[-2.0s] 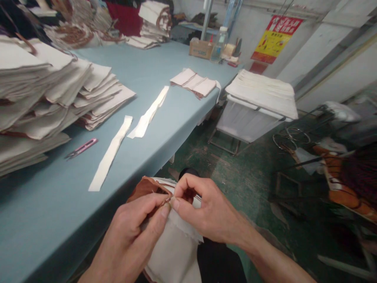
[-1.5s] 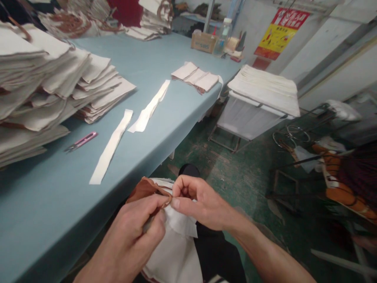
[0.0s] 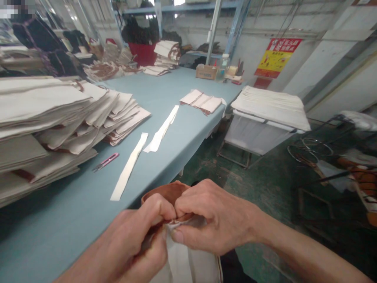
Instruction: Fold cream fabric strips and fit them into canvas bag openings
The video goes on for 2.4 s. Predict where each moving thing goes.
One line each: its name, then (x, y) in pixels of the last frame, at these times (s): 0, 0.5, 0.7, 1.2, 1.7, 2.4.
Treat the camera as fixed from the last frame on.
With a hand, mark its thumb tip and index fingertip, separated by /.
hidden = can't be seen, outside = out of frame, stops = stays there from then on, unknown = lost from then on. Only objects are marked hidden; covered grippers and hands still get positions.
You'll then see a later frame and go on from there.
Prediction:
cream canvas bag with brown lining: (180, 248) (191, 251) (189, 255) (173, 258) (167, 257) (160, 257)
cream fabric strip: (178, 258) (181, 261) (181, 268) (174, 264) (170, 271) (167, 269)
left hand: (156, 231)/(168, 239) (160, 227)/(176, 236) (166, 229)/(179, 241) (166, 229)/(180, 230) unknown
right hand: (174, 232)/(197, 230) (176, 237)/(195, 228) (175, 253)/(190, 240) (168, 218)/(182, 234) (163, 242)/(189, 246) (162, 242)/(175, 249)

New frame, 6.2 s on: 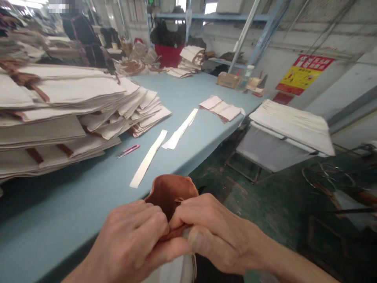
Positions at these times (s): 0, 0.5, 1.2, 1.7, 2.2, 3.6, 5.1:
cream canvas bag with brown lining: (173, 228) (185, 244) (203, 229) (199, 223) (197, 231) (194, 228) (151, 241)
cream fabric strip: (186, 269) (218, 262) (222, 232) hidden hidden hidden hidden
left hand: (192, 242)/(158, 249) (154, 221)/(154, 233) (205, 223)/(199, 224) (197, 218)/(193, 228) (196, 208)/(187, 234) (190, 197)/(172, 221) (150, 218)/(162, 227)
right hand: (187, 249)/(179, 250) (198, 225)/(214, 237) (215, 199)/(213, 207) (199, 235)/(215, 218) (198, 223)/(208, 219) (191, 195)/(195, 206) (160, 241)/(167, 241)

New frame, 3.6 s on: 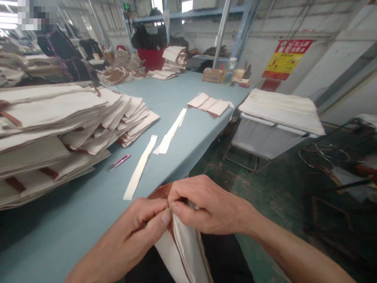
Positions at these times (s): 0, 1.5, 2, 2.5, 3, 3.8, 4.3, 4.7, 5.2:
cream canvas bag with brown lining: (180, 240) (147, 255) (140, 252) (134, 250) (146, 242) (148, 241) (145, 242) (145, 238) (146, 237)
left hand: (174, 207)/(158, 236) (144, 232)/(159, 237) unknown
right hand: (176, 204)/(180, 216) (154, 255)/(163, 253) (127, 209)/(131, 200) (129, 187)/(137, 196) (127, 190)/(134, 200) (128, 191)/(135, 195) (125, 196)/(134, 201) (132, 195)/(132, 206) (133, 198)/(133, 208)

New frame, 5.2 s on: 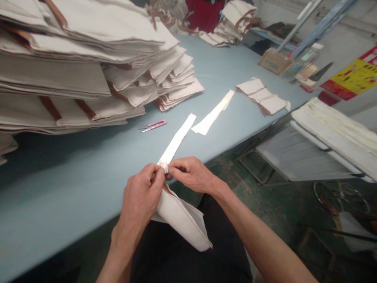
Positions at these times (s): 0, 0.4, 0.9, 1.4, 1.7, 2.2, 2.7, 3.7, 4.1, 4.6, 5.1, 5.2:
cream canvas bag with brown lining: (181, 219) (181, 217) (181, 216) (174, 221) (176, 223) (172, 214) (169, 214) (169, 211) (168, 205) (171, 200) (172, 208) (174, 208)
cream fabric strip: (178, 141) (177, 140) (177, 143) (174, 145) (177, 143) (179, 140) (173, 145) (186, 127) (183, 111) (182, 70) (216, 59) (229, 76)
stack of cream fabric strips: (178, 141) (178, 141) (176, 142) (171, 146) (171, 145) (174, 143) (168, 146) stops
left hand: (162, 170)/(164, 180) (161, 172)/(164, 181) (157, 174)/(159, 180) (148, 177)/(149, 177) (143, 166)/(143, 161) (158, 171)/(163, 164) (162, 181)/(169, 168) (167, 159)/(167, 155) (164, 163)/(168, 159) (165, 164)/(169, 160) (164, 164)/(164, 157) (161, 172)/(162, 168)
right hand: (170, 170)/(167, 180) (170, 169)/(172, 177) (174, 159)/(173, 166) (178, 153)/(178, 161) (180, 154)/(180, 162) (182, 151)/(180, 158) (178, 144)/(178, 150) (197, 115)/(195, 123) (211, 71)/(204, 67) (206, 28)/(200, 26) (226, 30)/(226, 29) (237, 48)/(242, 48)

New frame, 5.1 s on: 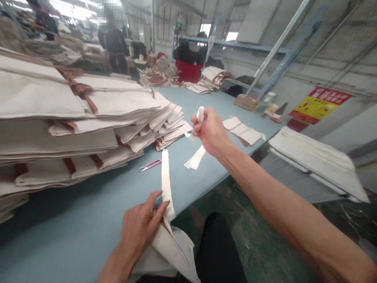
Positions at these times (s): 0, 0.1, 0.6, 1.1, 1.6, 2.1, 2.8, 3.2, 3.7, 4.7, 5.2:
cream canvas bag with brown lining: (170, 253) (172, 253) (220, 273) outside outside outside (213, 279) outside (224, 275) (267, 277) (268, 275)
cream fabric strip: (196, 126) (205, 138) (238, 210) (255, 237) (248, 243) (250, 246) (215, 251) (204, 263) (240, 262) (294, 279) (294, 274)
left hand: (161, 203)/(162, 195) (158, 212)/(159, 207) (235, 234)/(221, 212) (264, 240)/(256, 234) (267, 254)/(273, 260) (263, 264)/outside (197, 247)/(197, 275) outside (229, 266)/(232, 277) (266, 259)/(266, 258) (265, 256)/(274, 256)
right hand: (200, 110)/(199, 114) (207, 123)/(209, 127) (246, 170)/(266, 176) (288, 211)/(312, 225) (292, 230)/(291, 237) (259, 251)/(256, 256) (214, 246)/(214, 262) (203, 259)/(204, 277) (241, 251)/(237, 263) (291, 266)/(290, 278) (285, 257)/(284, 268)

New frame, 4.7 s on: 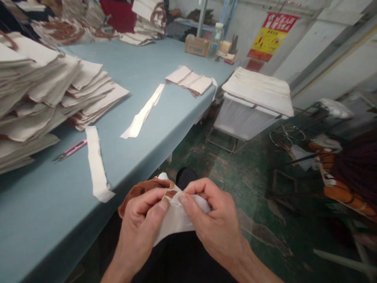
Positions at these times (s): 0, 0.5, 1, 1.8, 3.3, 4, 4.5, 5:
cream canvas bag with brown lining: (165, 212) (166, 211) (166, 211) (162, 206) (140, 224) (152, 231) (148, 229) (155, 240)
cream fabric strip: (191, 202) (194, 198) (191, 197) (185, 196) (163, 235) (174, 235) (160, 235) (174, 245)
left hand: (170, 197)/(179, 195) (171, 195)/(181, 191) (170, 193)/(178, 191) (170, 191)/(174, 189) (147, 219)/(159, 225) (155, 211)/(159, 228) (153, 212)/(152, 227) (146, 207)/(145, 223)
right hand: (183, 195)/(184, 204) (183, 189)/(184, 198) (182, 185)/(181, 193) (176, 180)/(175, 189) (152, 215)/(159, 218) (164, 194)/(165, 209) (157, 239)/(166, 232) (176, 267)/(190, 257)

